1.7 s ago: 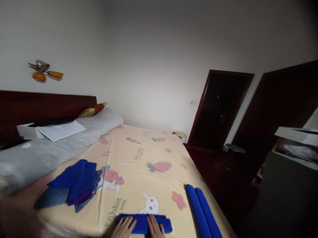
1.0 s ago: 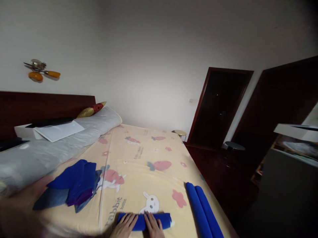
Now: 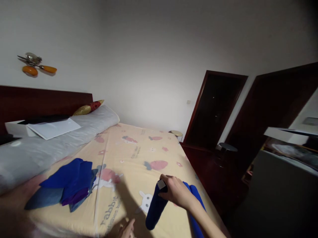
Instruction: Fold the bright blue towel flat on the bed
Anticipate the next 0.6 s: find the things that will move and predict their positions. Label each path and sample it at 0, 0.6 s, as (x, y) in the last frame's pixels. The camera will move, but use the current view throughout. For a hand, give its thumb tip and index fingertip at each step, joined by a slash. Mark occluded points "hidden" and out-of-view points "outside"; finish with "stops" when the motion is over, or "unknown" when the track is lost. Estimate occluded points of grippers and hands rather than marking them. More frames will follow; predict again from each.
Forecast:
rolled blue towel: (157, 205) (188, 174)
left hand: outside/(135, 222) (116, 234)/(126, 226)
right hand: (161, 194)/(161, 186) (197, 174)/(200, 170)

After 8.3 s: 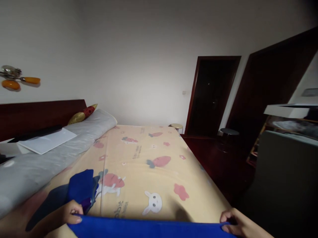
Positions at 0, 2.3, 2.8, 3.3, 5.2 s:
bright blue towel: (152, 229) hidden (160, 200) (160, 196) (166, 204)

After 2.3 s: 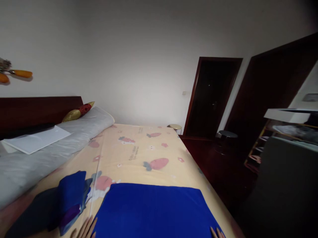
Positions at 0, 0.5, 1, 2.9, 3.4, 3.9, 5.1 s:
bright blue towel: hidden (155, 206) (156, 201) (161, 210) (162, 208) (159, 189) (153, 220)

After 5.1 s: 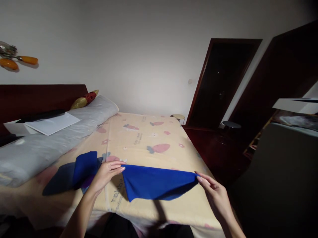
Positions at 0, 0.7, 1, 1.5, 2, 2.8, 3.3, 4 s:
bright blue towel: (157, 182) (159, 201) (154, 196) (157, 170) (157, 190) (156, 189) (157, 185) (157, 175)
left hand: (126, 168)/(126, 164) (117, 173)/(114, 173) (127, 163)/(126, 164) (132, 179)/(132, 182) (129, 210)/(132, 210) (151, 202)/(156, 190) (144, 200)/(147, 189) (147, 168)/(148, 161)
right hand: (198, 178)/(195, 172) (206, 181)/(206, 187) (194, 174)/(192, 177) (185, 186)/(184, 189) (181, 217)/(185, 223) (154, 204)/(155, 193) (162, 200)/(162, 190) (166, 170)/(168, 163)

